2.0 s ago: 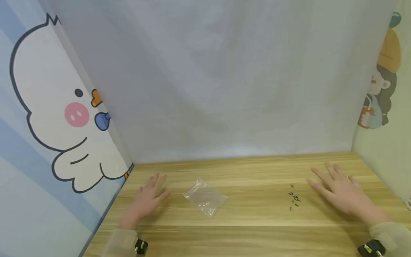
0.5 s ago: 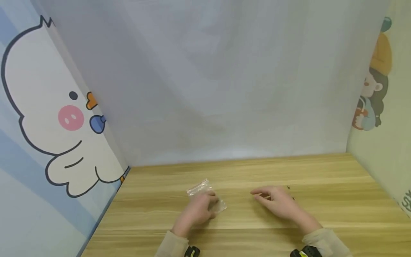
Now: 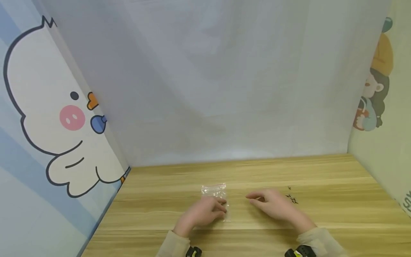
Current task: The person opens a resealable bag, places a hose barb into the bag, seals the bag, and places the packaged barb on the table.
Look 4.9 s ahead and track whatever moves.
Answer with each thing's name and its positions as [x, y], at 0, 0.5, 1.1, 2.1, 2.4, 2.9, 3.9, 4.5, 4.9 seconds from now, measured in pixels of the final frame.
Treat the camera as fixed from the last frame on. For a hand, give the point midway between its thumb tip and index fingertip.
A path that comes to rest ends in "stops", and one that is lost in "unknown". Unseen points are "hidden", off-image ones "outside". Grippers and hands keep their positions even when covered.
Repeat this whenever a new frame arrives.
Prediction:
clear resealable plastic bag: [215, 197] [221, 203] [225, 204] [228, 211] [228, 211] [226, 212] [232, 207] [233, 208] [232, 211]
left hand: [222, 208] [222, 213] [224, 212] [220, 205] [219, 205] [216, 205] [231, 198] [233, 200] [233, 201]
right hand: [242, 194] [235, 191] [236, 194] [238, 199] [237, 203] [234, 202] [238, 200] [237, 201] [234, 202]

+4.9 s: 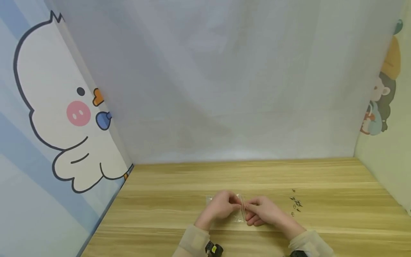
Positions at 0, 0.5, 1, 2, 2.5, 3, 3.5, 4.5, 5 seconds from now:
right hand: [238, 202] [236, 204] [235, 207] [237, 210] [236, 210] [238, 210] [238, 210] [239, 211] [241, 210]

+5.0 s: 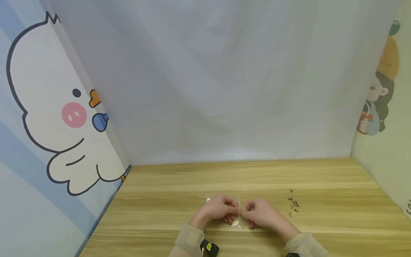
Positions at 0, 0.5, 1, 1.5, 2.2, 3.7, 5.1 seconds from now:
right hand: [239, 211] [240, 209] [237, 208] [236, 206] [234, 212] stops

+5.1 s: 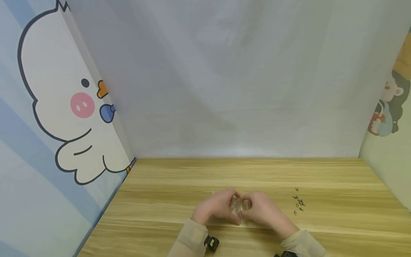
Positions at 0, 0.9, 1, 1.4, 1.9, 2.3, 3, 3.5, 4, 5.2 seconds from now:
right hand: [237, 207] [234, 206] [234, 206] [235, 205] [234, 204] [238, 200] [276, 203] [289, 209] [293, 209] [294, 208]

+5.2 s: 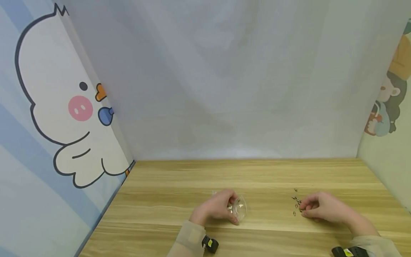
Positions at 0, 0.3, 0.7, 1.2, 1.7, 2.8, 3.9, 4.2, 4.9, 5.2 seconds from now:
small metal hose barb: [301, 211] [301, 210] [301, 211] [302, 211] [292, 209] [243, 208] [240, 207] [240, 206] [238, 208] [237, 208]
right hand: [293, 208] [294, 208] [294, 208] [294, 207] [283, 207] [240, 204] [236, 200] [236, 201] [241, 199] [255, 196]

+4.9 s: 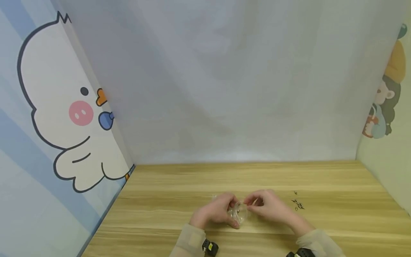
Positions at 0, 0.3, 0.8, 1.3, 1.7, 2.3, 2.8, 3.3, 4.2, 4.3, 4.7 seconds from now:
right hand: [241, 202] [254, 199] [276, 204] [286, 211] stops

